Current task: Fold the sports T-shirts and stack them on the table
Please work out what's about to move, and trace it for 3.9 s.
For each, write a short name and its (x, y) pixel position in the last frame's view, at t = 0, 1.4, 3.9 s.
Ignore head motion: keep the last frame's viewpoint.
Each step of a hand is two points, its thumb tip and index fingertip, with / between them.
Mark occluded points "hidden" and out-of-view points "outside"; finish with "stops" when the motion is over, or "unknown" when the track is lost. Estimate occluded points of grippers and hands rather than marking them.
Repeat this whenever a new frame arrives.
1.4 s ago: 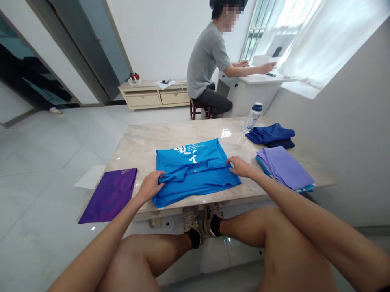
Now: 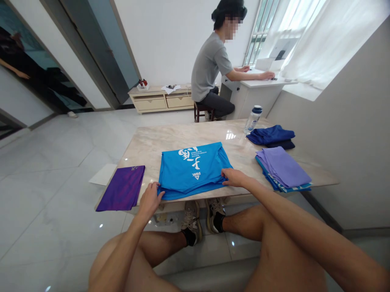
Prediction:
bright blue T-shirt with white lettering: (194, 170) (195, 174) (203, 184)
left hand: (163, 191)/(161, 187) (170, 201)/(169, 208) unknown
right hand: (224, 184)/(222, 178) (231, 189)/(229, 193) (202, 184)/(208, 193)

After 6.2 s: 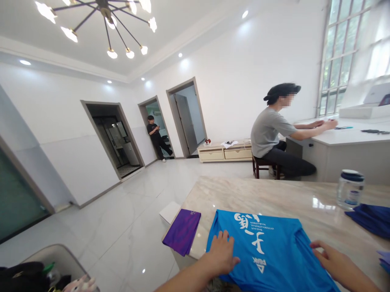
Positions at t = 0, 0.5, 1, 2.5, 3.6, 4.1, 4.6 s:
bright blue T-shirt with white lettering: (265, 250) (256, 246) (252, 244) (255, 248) (239, 244) (232, 245) (230, 245)
left hand: (242, 262)/(236, 241) (226, 256)/(229, 239) outside/(318, 274) outside (259, 258)/(265, 252) (231, 246)/(227, 243) (212, 239)/(210, 239)
right hand: (310, 246)/(310, 248) (325, 279)/(327, 284) (345, 286)/outside outside (272, 221)/(275, 221) (240, 211)/(239, 215) (229, 210)/(227, 214)

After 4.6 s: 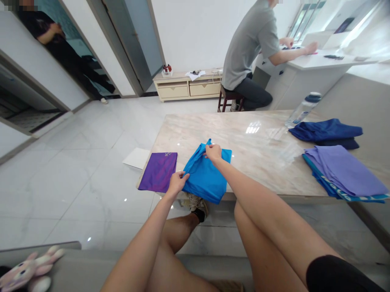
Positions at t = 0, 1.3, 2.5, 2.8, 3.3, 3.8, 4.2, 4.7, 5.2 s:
bright blue T-shirt with white lettering: (207, 173) (205, 172) (223, 145) (222, 154) (218, 155) (214, 171) (213, 171) (216, 172) (217, 177)
right hand: (205, 145)/(203, 150) (213, 173)/(218, 173) (248, 128)/(252, 136) (241, 132)/(244, 136) (232, 147)/(231, 152) (234, 175)/(232, 168) (239, 173)/(232, 172) (244, 173)/(236, 174) (235, 167)/(239, 168)

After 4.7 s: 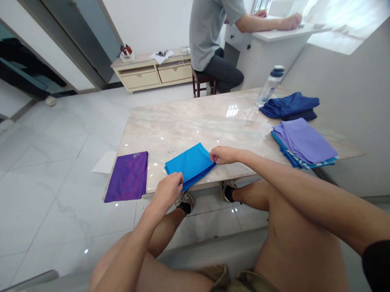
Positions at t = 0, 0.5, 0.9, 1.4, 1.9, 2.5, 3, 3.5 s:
bright blue T-shirt with white lettering: (190, 166) (192, 171) (192, 170) (179, 168) (109, 176) (133, 173) (131, 179) (129, 167)
dark purple folded T-shirt: (127, 177) (127, 177) (127, 177) (127, 177) (127, 177) (127, 177) (137, 180) (138, 159)
left hand: (179, 184)/(182, 185) (174, 174)/(172, 184) (183, 171)/(179, 175) (168, 166)/(166, 166) (72, 170)/(75, 173) (117, 187)/(112, 191) (142, 174)/(139, 163) (144, 167)/(140, 158)
right hand: (219, 162)/(212, 164) (210, 157)/(214, 157) (207, 169)/(211, 158) (203, 160)/(207, 156) (200, 151)/(205, 153) (201, 152)/(205, 154) (195, 160)/(199, 160) (183, 165)/(185, 159)

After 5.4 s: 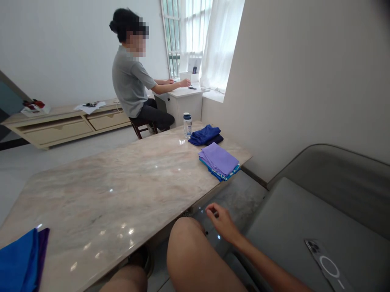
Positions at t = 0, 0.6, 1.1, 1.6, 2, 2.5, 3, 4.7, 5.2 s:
lavender T-shirt with colorful print: (219, 157) (215, 155) (202, 148) outside hidden (87, 281) outside (198, 260) (103, 238)
left hand: (139, 266)/(126, 228) (131, 284)/(120, 246) outside (37, 221)/(65, 216) unknown
right hand: (207, 209)/(206, 212) (218, 160)/(219, 159) (209, 98)/(204, 101) (97, 181)/(57, 188) (86, 108)/(84, 113) (68, 128)/(109, 141) (165, 200)/(185, 181) unknown

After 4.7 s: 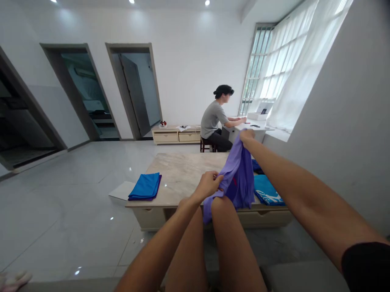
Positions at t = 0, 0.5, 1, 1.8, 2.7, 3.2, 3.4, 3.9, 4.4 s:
lavender T-shirt with colorful print: (236, 177) (196, 177) (196, 190) (199, 180) (207, 169) (212, 175) (212, 166) (207, 188) (207, 193)
left hand: (227, 177)/(222, 183) (215, 188)/(213, 192) (188, 180)/(188, 181) (181, 159)/(179, 161) (161, 137)/(157, 140) (163, 161)/(159, 162) (159, 143)/(157, 144) (151, 179)/(154, 177) (189, 194)/(188, 188)

